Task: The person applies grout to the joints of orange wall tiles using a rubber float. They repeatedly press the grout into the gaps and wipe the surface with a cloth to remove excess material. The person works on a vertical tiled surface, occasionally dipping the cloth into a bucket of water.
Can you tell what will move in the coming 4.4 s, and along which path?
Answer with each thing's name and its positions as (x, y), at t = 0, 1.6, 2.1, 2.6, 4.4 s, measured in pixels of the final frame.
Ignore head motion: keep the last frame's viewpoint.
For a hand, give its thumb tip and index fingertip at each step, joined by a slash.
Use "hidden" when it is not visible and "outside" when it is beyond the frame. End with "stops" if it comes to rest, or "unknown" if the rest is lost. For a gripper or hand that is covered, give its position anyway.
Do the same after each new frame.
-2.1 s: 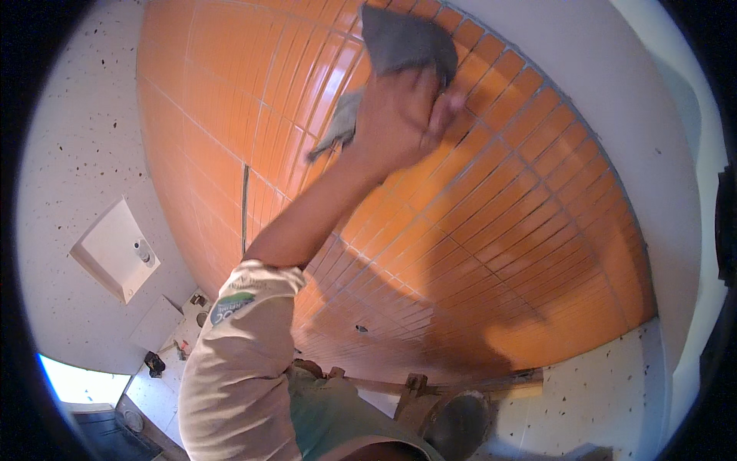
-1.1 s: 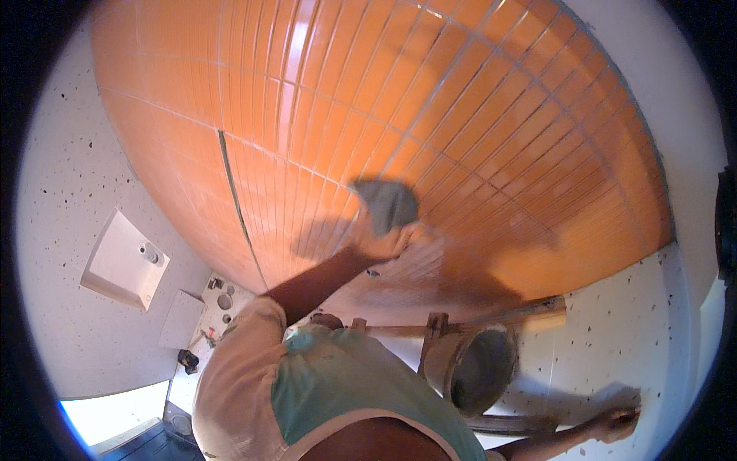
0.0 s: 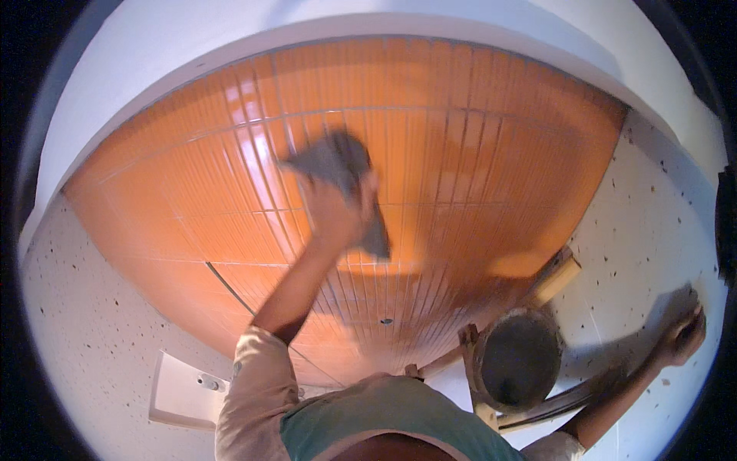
grey cloth rag: (337, 167) (416, 114) (381, 306) (375, 249) (627, 166)
left hand: (381, 171)/(347, 151) (440, 120)/(421, 105) (384, 313)/(390, 301) (394, 253)/(383, 236) (282, 228)/(257, 208)

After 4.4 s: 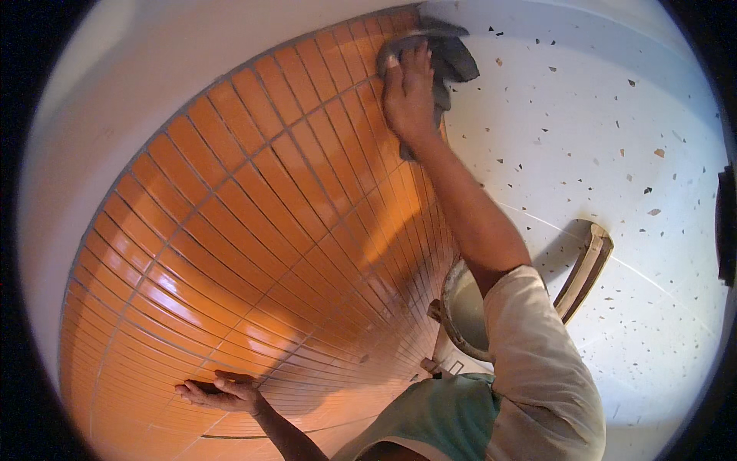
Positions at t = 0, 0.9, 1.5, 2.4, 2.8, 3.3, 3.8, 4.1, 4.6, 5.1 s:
grey cloth rag: (440, 63) (309, 93) (305, 122) (332, 352) (272, 353) (288, 343) (225, 360) (213, 382) (216, 381) (210, 381)
narrow metal putty knife: hidden hidden hidden hidden hidden (522, 266) (342, 139) (326, 138) (316, 126) (318, 116)
left hand: (213, 384)/(184, 384) (212, 390)/(181, 393) (215, 395)/(185, 399) (323, 359)/(296, 354) (260, 363)/(237, 360) (273, 357)/(259, 342) (215, 380)/(193, 369) (203, 397)/(184, 391) (207, 394)/(183, 392) (203, 394)/(178, 388)
right hand: (381, 67)/(396, 56) (296, 121)/(305, 119) (295, 146)/(294, 122) (503, 324)/(504, 319) (516, 323)/(517, 321) (537, 290)/(535, 282) (367, 165)/(353, 143) (344, 151)/(334, 137) (327, 138)/(321, 119) (338, 125)/(331, 113)

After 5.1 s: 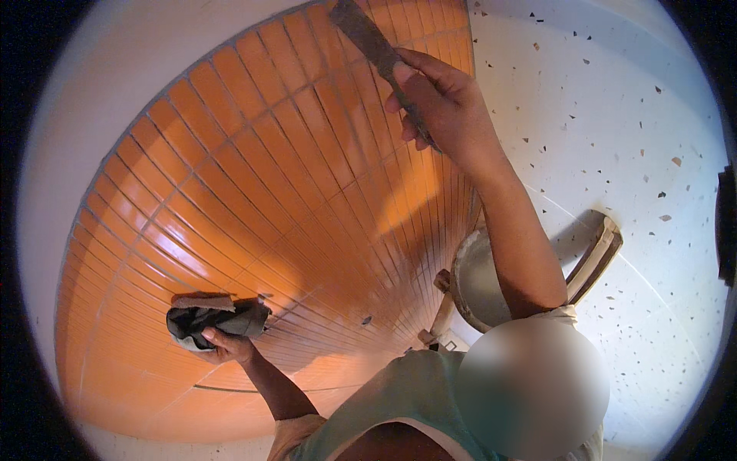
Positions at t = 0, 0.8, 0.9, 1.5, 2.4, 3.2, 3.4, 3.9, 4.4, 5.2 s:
grey cloth rag: (213, 319) (199, 318) (199, 316) (196, 317) (194, 314) (195, 317) (198, 314) stops
narrow metal putty knife: (381, 60) (382, 72) (394, 108) (381, 48) (411, 40) (410, 49) (369, 100) (318, 113) (306, 88) (314, 123)
left hand: (204, 331)/(178, 324) (186, 329)/(168, 323) (186, 327)/(168, 321) (185, 326)/(166, 321) (183, 326)/(165, 321) (183, 326)/(164, 320) (188, 324)/(168, 318) stops
right hand: (400, 71)/(390, 62) (404, 97)/(393, 85) (415, 129)/(407, 114) (396, 78)/(388, 67) (421, 65)/(413, 56) (423, 71)/(415, 61) (392, 134)/(383, 113) (336, 145)/(328, 123) (325, 130)/(320, 110) (341, 161)/(330, 140)

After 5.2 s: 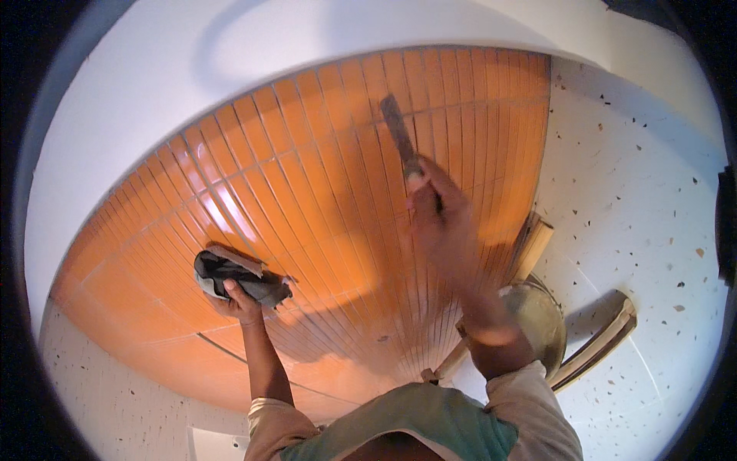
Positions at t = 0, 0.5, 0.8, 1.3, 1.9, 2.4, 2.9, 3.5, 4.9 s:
narrow metal putty knife: (404, 146) (396, 161) (393, 151) (384, 140) (382, 119) (367, 140) (362, 118) (330, 132) (330, 130)
left hand: (226, 282)/(204, 270) (225, 278)/(205, 269) (226, 280)/(206, 269) (225, 281)/(205, 272) (227, 279)/(210, 270) (229, 281)/(210, 270) (231, 279)/(214, 267) stops
right hand: (417, 184)/(412, 164) (407, 196)/(408, 176) (404, 184)/(407, 158) (399, 189)/(399, 156) (392, 163)/(393, 137) (383, 198)/(385, 158) (379, 171)/(379, 138) (335, 173)/(337, 146) (335, 169)/(340, 137)

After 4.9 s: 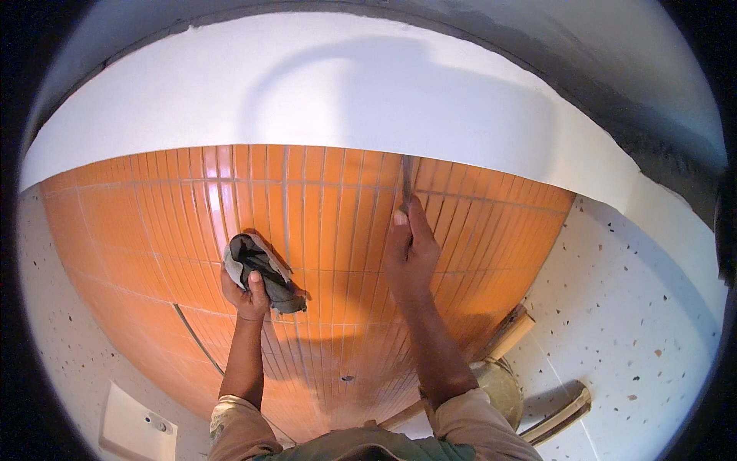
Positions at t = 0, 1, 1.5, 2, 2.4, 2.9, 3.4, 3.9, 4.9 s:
narrow metal putty knife: (407, 184) (392, 187) (377, 178) (382, 213) (375, 176) (362, 225) (363, 222) (365, 216) (340, 249)
right hand: (399, 218)/(410, 194) (388, 219)/(391, 196) (373, 207)/(377, 184) (385, 245)/(385, 226) (380, 216)/(381, 196) (370, 262)/(371, 241) (373, 261)/(374, 241) (379, 258)/(379, 232) (351, 284)/(352, 263)

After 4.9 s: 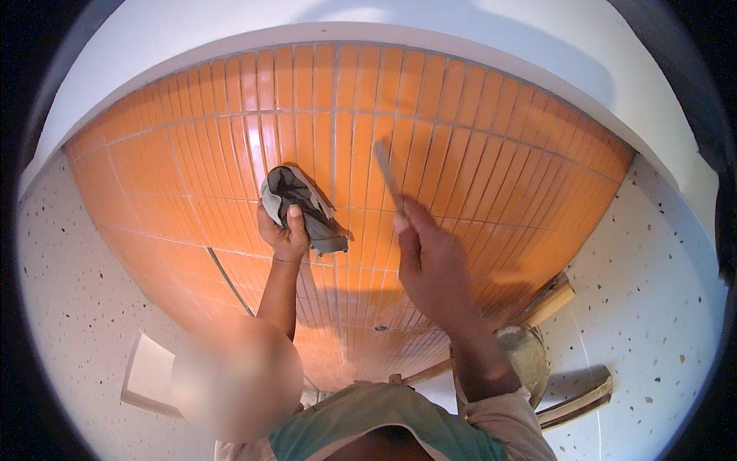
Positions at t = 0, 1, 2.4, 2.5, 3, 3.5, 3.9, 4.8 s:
grey cloth rag: (301, 207) (303, 210) (241, 285) (242, 286) (271, 286) (296, 163) (273, 199) (139, 127)
narrow metal putty knife: (390, 184) (371, 152) (365, 269) (363, 277) (386, 287) (470, 261) (471, 256) (479, 259)
left hand: (292, 205)/(276, 192) (299, 205)/(283, 195) (228, 283)/(228, 282) (229, 283)/(229, 283) (272, 284)/(261, 280) (344, 162)/(320, 140) (310, 202)/(289, 174) (171, 110)/(164, 104)
right hand: (401, 224)/(402, 201) (379, 199)/(380, 176) (374, 303)/(374, 279) (374, 307)/(375, 280) (392, 323)/(392, 298) (462, 292)/(462, 280) (465, 281)/(468, 266) (471, 281)/(471, 270)

